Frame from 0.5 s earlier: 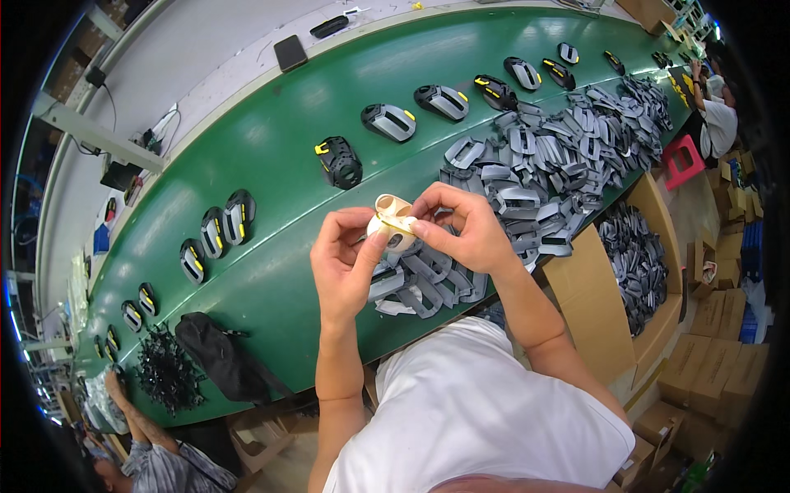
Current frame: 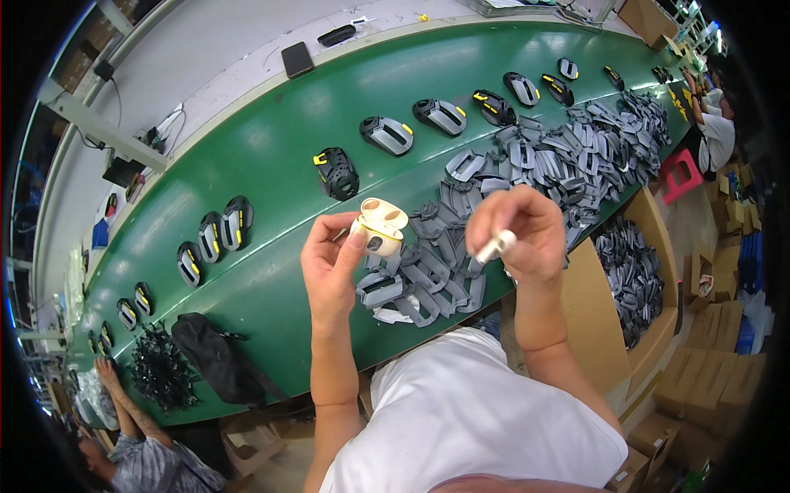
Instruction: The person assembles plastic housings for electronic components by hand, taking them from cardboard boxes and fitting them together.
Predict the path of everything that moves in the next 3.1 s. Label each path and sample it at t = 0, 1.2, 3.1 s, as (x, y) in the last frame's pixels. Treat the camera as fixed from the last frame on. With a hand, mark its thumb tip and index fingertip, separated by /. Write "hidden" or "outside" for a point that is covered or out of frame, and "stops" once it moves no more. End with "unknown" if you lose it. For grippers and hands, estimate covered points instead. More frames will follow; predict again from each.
cream earbud charging case: (381, 229) (389, 216) (316, 207)
white wireless earbud: (496, 245) (507, 229) hidden
left hand: (362, 235)/(361, 220) (365, 216)/(368, 210) (296, 216)/(305, 192)
right hand: (504, 250)/(492, 222) (542, 231)/(494, 194) (504, 296)/(495, 276)

